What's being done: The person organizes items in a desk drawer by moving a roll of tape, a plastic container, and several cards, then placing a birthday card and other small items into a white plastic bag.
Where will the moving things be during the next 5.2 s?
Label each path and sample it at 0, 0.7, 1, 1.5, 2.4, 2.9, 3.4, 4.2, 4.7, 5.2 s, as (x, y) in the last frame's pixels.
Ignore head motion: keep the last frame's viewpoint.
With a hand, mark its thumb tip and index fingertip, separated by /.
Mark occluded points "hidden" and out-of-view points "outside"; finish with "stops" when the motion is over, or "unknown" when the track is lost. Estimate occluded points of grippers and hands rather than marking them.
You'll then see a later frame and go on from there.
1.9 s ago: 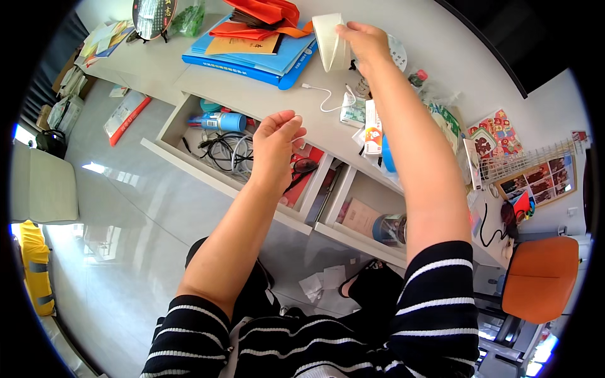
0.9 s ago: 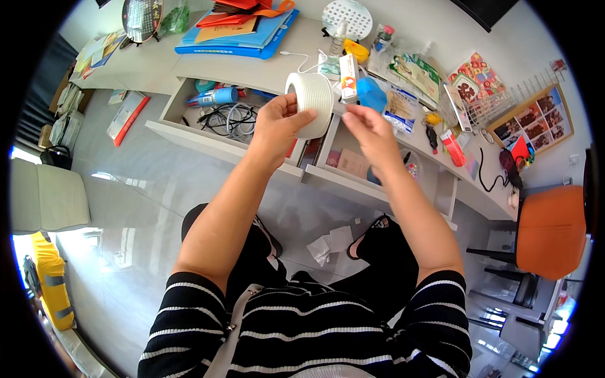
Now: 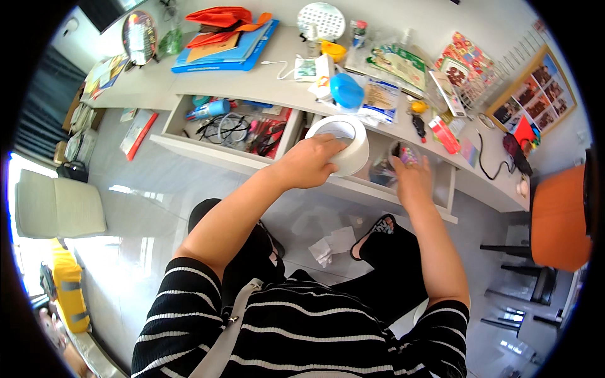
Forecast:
roll of white tape: (338, 145) (241, 117) (185, 117) (186, 111) (158, 105) (154, 107) (175, 114) (187, 113) stops
clear plastic jar of pens: (394, 163) (392, 168) (390, 165) (389, 164) (356, 143) stops
blue tube pack of pens: (211, 110) (211, 110) (211, 110) (211, 110) (204, 109) (248, 106) stops
tangle of black and white cables: (226, 129) (226, 129) (226, 129) (226, 129) (226, 129) (216, 138) (249, 130) (255, 125) stops
left hand: (332, 169)/(344, 148) (237, 136)/(253, 117) (180, 123)/(190, 118) (186, 126)/(192, 114) (168, 123)/(164, 113) (165, 122)/(162, 113) (182, 135)/(192, 123) (195, 134)/(197, 126) (194, 135)/(195, 129) (199, 142)/(196, 131)
right hand: (405, 176)/(396, 158) (403, 176)/(413, 158) (395, 179)/(407, 158) (394, 177)/(406, 155) (222, 108)/(217, 99) (217, 131)/(207, 126) (230, 143)/(235, 137) (238, 135)/(240, 130) (240, 132)/(244, 127) (238, 139)/(236, 136)

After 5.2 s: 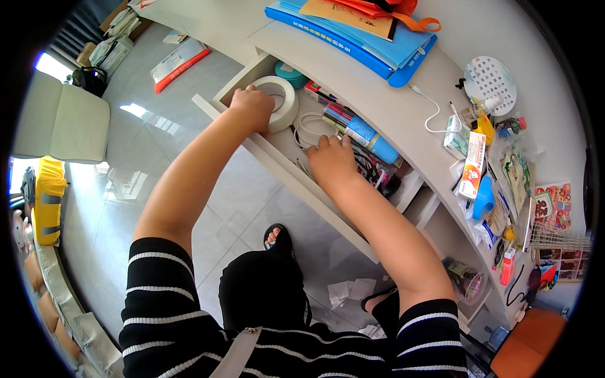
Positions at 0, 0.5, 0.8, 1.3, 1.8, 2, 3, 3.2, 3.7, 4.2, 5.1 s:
roll of white tape: (274, 102) (246, 74) (219, 80) (224, 88) (284, 87) (290, 79) (293, 85) stops
small round teal container: (291, 75) (291, 75) (291, 75) (273, 92) (300, 136) (300, 136) (284, 78) (288, 73) (294, 78) stops
left hand: (263, 133)/(263, 114) (234, 101)/(231, 85) (214, 109)/(210, 90) (210, 119)/(207, 100) (267, 105)/(272, 94) (281, 103)/(286, 92) (286, 72)/(282, 73) (284, 64)/(283, 64) (288, 81)/(281, 73) (285, 108)/(280, 105) (454, 150)/(443, 129)
right hand: (320, 158)/(318, 151) (297, 99)/(296, 76) (288, 107)/(310, 73) (270, 105)/(286, 77) (307, 154)/(304, 117) (305, 155)/(303, 118) (283, 101)/(303, 82) (293, 94)/(308, 76) (304, 111)/(308, 96) (342, 196)/(339, 179) (430, 340)/(435, 320)

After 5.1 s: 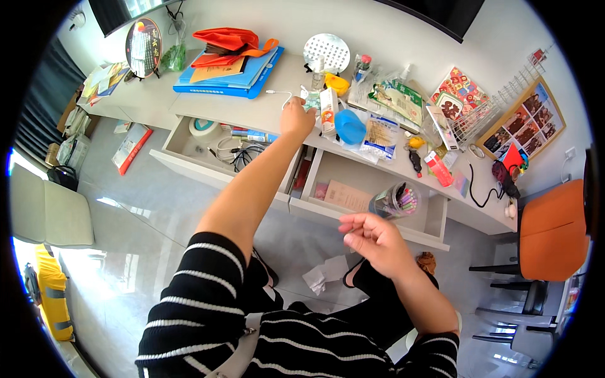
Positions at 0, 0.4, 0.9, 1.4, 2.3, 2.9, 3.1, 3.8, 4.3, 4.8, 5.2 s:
clear plastic jar of pens: (394, 201) (394, 201) (394, 201) (394, 201) (394, 201) (394, 201) (394, 201) (394, 201) (393, 203) (415, 203) (378, 279)
blue jar lid: (350, 127) (350, 127) (350, 127) (350, 127) (350, 127) (350, 127) (350, 127) (413, 144) (405, 196) (442, 202) (426, 258)
green and white tissue pack: (311, 100) (311, 100) (327, 123) (312, 167) (287, 121) stops
long white and orange box: (328, 111) (328, 111) (328, 111) (328, 111) (318, 95) (333, 117) (332, 118) (328, 122) stops
short white charging cable: (285, 96) (287, 84) (290, 91) stops
left hand: (316, 111)/(303, 104) (310, 103)/(293, 96) (319, 133)/(322, 132) (311, 165)/(312, 164) (291, 139)/(286, 137) (313, 146)/(304, 135) (318, 148)/(308, 138) (330, 163)/(331, 156) (393, 222)/(391, 185) (407, 226)/(421, 179) (384, 270)/(408, 237)
right hand: (347, 239)/(342, 221) (352, 239)/(346, 221) (345, 136)/(348, 125) (320, 161)/(318, 164) (324, 106)/(335, 91) (340, 123)/(347, 114) (342, 122)/(348, 115) (422, 142)/(421, 136) (410, 197)/(413, 186) (445, 203)/(447, 189) (439, 244)/(436, 231)

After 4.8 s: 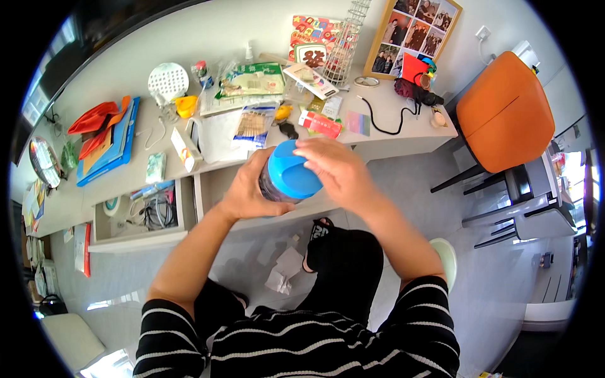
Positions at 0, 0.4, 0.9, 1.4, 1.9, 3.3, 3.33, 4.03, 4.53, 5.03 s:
clear plastic jar of pens: (278, 182) (243, 311) (262, 363) (277, 347) (233, 345) (216, 308) (218, 303) (212, 303) (220, 289) (221, 295)
blue jar lid: (296, 169) (225, 366) outside outside outside outside outside outside (217, 350) (227, 351)
left hand: (289, 207)/(282, 152) (247, 277)/(282, 223) (252, 317)/(281, 260) (298, 314)/(290, 250) (270, 322)/(253, 266) (259, 288)/(217, 236) (259, 283)/(216, 235) (186, 257)/(228, 244) (200, 256)/(206, 236) (200, 257)/(203, 238)
right hand: (310, 164)/(301, 149) (295, 225)/(275, 215) (291, 265)/(271, 256) (340, 276)/(291, 246) (265, 333)/(228, 304) (222, 280)/(206, 244) (220, 272)/(208, 238) (236, 317)/(203, 294) (255, 242)/(255, 216) (273, 243)/(265, 217)

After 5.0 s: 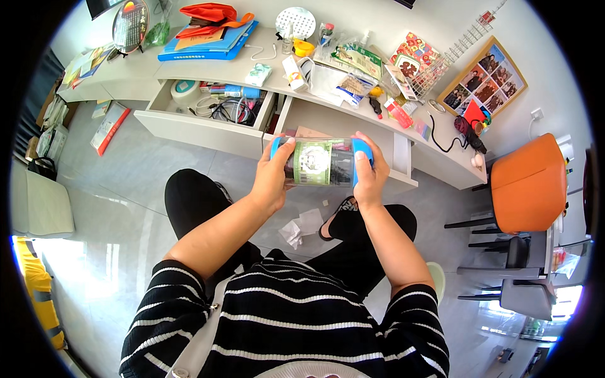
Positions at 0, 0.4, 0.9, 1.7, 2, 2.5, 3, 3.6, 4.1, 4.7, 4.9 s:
clear plastic jar of pens: (316, 162) (315, 160) (304, 182) (312, 161) (312, 172) (302, 183) (295, 197) (284, 215) (313, 178) (303, 164) (283, 143)
blue jar lid: (361, 161) (360, 150) (341, 185) (341, 156) (342, 162) (340, 164) (334, 181) (331, 199) (331, 162) (323, 151) (305, 132)
left hand: (291, 141)/(287, 136) (288, 140)/(300, 140) (295, 151)/(310, 165) (315, 193)/(311, 133) (311, 203)/(315, 152) (301, 215)/(307, 159) (294, 222)/(308, 174) (276, 228)/(316, 209) (311, 204)/(302, 161) (304, 189)/(296, 142) (284, 166)/(277, 119)
right hand: (360, 154)/(358, 136) (349, 153)/(358, 126) (339, 200)/(335, 167) (321, 170)/(341, 131) (321, 183)/(338, 140) (337, 193)/(331, 134) (327, 214)/(324, 159) (328, 232)/(321, 182) (321, 166)/(329, 145) (312, 144)/(313, 133) (292, 119)/(294, 111)

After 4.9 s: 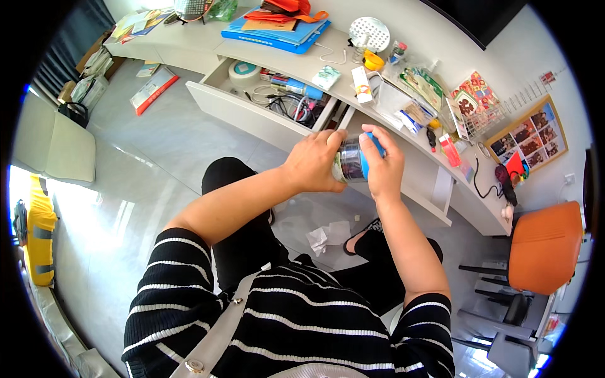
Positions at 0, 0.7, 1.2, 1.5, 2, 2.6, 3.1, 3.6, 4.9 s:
clear plastic jar of pens: (346, 159) (248, 81) (249, 87) (241, 94) (239, 98) (227, 73) (221, 73) (229, 89) (228, 84)
blue jar lid: (372, 154) (266, 84) (266, 92) (259, 99) (257, 102) (244, 75) (240, 73) (248, 95) (248, 93)
tangle of black and white cables: (288, 105) (288, 105) (288, 105) (288, 105) (288, 105) (290, 111) (289, 106) (282, 120) (282, 120)
small grey card: hidden hidden hidden hidden hidden hidden hidden (270, 106) (265, 86)
left hand: (340, 180)/(345, 132) (236, 89)/(255, 65) (240, 97)/(256, 75) (246, 96)/(246, 83) (258, 95)/(240, 79) (235, 67)/(226, 62) (229, 66)/(223, 64) (246, 90)/(230, 75) (244, 117)/(233, 107)
right hand: (363, 139)/(365, 129) (323, 145)/(337, 111) (332, 158)/(335, 136) (329, 155)/(329, 141) (283, 113)/(283, 107) (246, 114)/(241, 104) (238, 92)/(237, 90) (279, 105)/(284, 105) (270, 95)/(274, 94)

